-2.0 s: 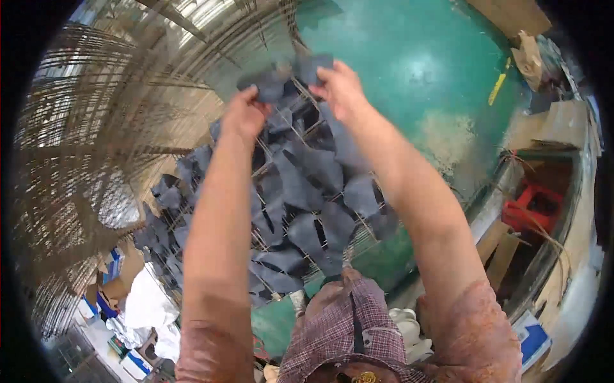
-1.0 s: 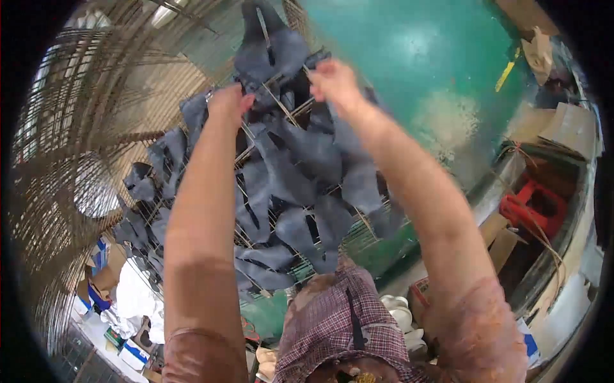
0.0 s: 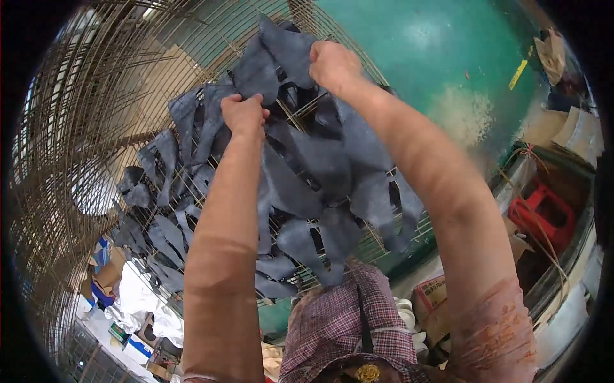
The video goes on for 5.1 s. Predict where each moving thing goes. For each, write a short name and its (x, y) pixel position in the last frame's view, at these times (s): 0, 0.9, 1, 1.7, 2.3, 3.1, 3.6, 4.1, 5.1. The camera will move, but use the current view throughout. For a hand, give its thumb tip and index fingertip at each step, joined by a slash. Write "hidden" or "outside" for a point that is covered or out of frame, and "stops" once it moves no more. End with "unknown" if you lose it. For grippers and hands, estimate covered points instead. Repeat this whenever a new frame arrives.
gray fabric shoe upper: (275, 61) outside outside outside (386, 274) (271, 61) (269, 66) (269, 66) hidden
hinged wire rack shelf: hidden hidden hidden hidden hidden hidden hidden (50, 153) (55, 289)
left hand: (260, 97)/(242, 96) (257, 172)/(314, 109) (254, 164)/(318, 106) (228, 199)/(274, 216) (336, 259)/(346, 234) (254, 79)/(242, 78) (237, 128)/(225, 124) (135, 296)/(131, 290) (77, 360)/(76, 354)

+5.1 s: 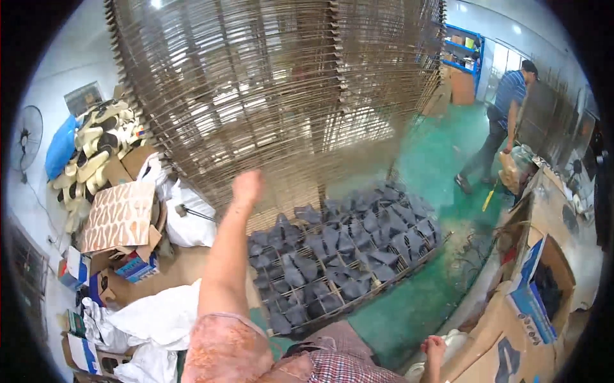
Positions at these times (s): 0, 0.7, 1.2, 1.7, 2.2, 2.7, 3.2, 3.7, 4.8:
hinged wire rack shelf: (312, 168) (314, 230) (320, 258) (337, 259) stops
left hand: (259, 179)/(256, 181) (306, 279)/(309, 273) (233, 266)/(240, 253) (183, 338)/(183, 337) (206, 325)/(206, 323) (220, 328)/(219, 325) (190, 304)/(191, 305) (190, 321)/(192, 322) (185, 294)/(185, 292)
right hand: (430, 338)/(430, 336) (295, 293)/(287, 295) (289, 280)/(286, 284) (300, 316)/(299, 316) (311, 317)/(308, 317) (346, 336)/(342, 334) (277, 288)/(277, 289) (255, 304)/(255, 304) (262, 308)/(263, 307)

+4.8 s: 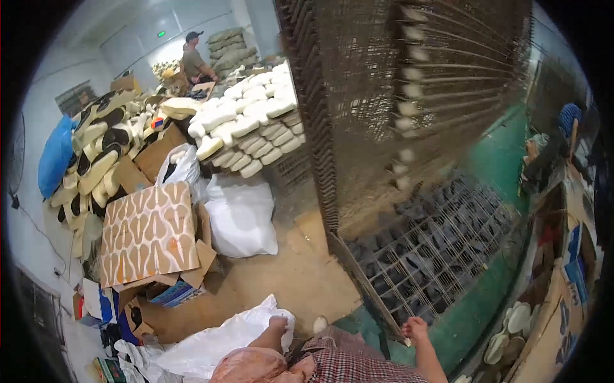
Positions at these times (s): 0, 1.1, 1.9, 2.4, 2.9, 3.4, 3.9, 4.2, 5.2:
gray fabric shoe upper: (563, 316) (563, 316) (563, 316) (563, 314) (572, 319) hidden (583, 294) (553, 287) (408, 315)
left hand: (284, 325)/(281, 323) (483, 303)/(481, 303) (551, 292)/(549, 293) (554, 289)/(551, 286) (569, 294)/(570, 293) (579, 292)/(579, 292) (579, 264)/(578, 263) (533, 263)/(532, 260) (376, 301)/(376, 297)
right hand: (406, 319)/(406, 318) (511, 380)/(511, 379) (543, 350)/(546, 347) (545, 347)/(547, 345) (557, 326)/(554, 324) (563, 332)/(562, 326) unknown

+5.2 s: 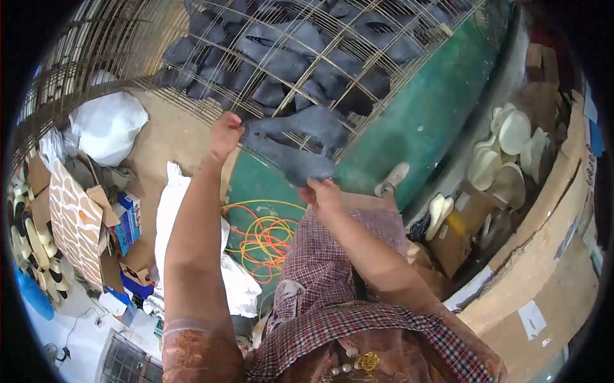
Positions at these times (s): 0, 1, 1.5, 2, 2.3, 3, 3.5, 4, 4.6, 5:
gray fabric shoe upper: (563, 242) (563, 242) (563, 242) (561, 242) (565, 258) (574, 266) (591, 226) hidden (330, 68) (346, 96)
left hand: (240, 128)/(236, 123) (200, 95)/(199, 92) (576, 175)/(574, 171) (564, 212)/(564, 207) (570, 236)/(572, 233) (581, 250)/(582, 247) unknown
right hand: (310, 178)/(310, 178) (432, 197)/(431, 192) (548, 260)/(547, 260) (549, 251)/(548, 251) (560, 243)/(558, 230) (557, 256)/(558, 251) (583, 235)/(584, 226) unknown

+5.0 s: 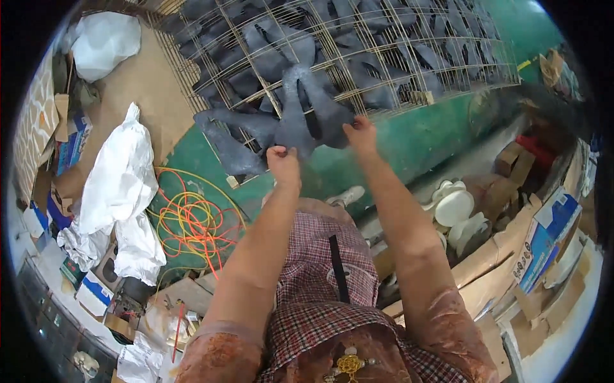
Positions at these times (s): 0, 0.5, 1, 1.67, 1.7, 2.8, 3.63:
gray fabric shoe upper: (309, 113) (293, 110) stops
gray fabric shoe upper: (479, 302) (479, 302) (479, 302) (476, 307) (477, 307) (506, 287) (393, 83)
left hand: (291, 149)/(282, 150) (269, 152)/(266, 146) (511, 226)/(510, 224) (491, 295)/(489, 294) (492, 295)/(488, 294) (519, 284)/(518, 281) (358, 103)/(352, 99)
right hand: (343, 125)/(349, 120) (418, 207)/(420, 202) (473, 304)/(474, 304) (485, 298)/(484, 298) (486, 300)/(485, 300) (507, 303)/(507, 301) (430, 65)/(425, 54)

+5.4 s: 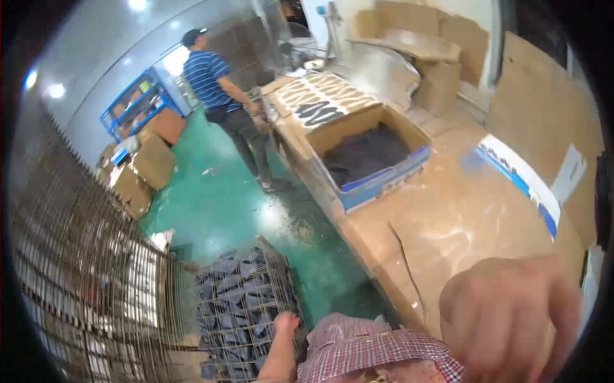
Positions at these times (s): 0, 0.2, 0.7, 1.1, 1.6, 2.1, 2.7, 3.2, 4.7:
bunch of black fabric pieces: hidden hidden hidden (382, 171) (388, 169) (387, 131) (474, 219) (477, 271) (443, 271)
left hand: (299, 308)/(302, 308) (339, 260)/(339, 258) (359, 158)/(358, 154) (371, 173)/(376, 158) (385, 164)/(388, 159) (376, 119)/(380, 120) (481, 201)/(482, 189) (409, 247)/(407, 248) (475, 293)/(472, 285)
right hand: (513, 341)/(502, 338) (577, 293)/(573, 311) (355, 144)/(359, 133) (355, 130)/(378, 117) (431, 229)/(437, 217) (436, 251)/(442, 244) (451, 365)/(460, 360) outside outside

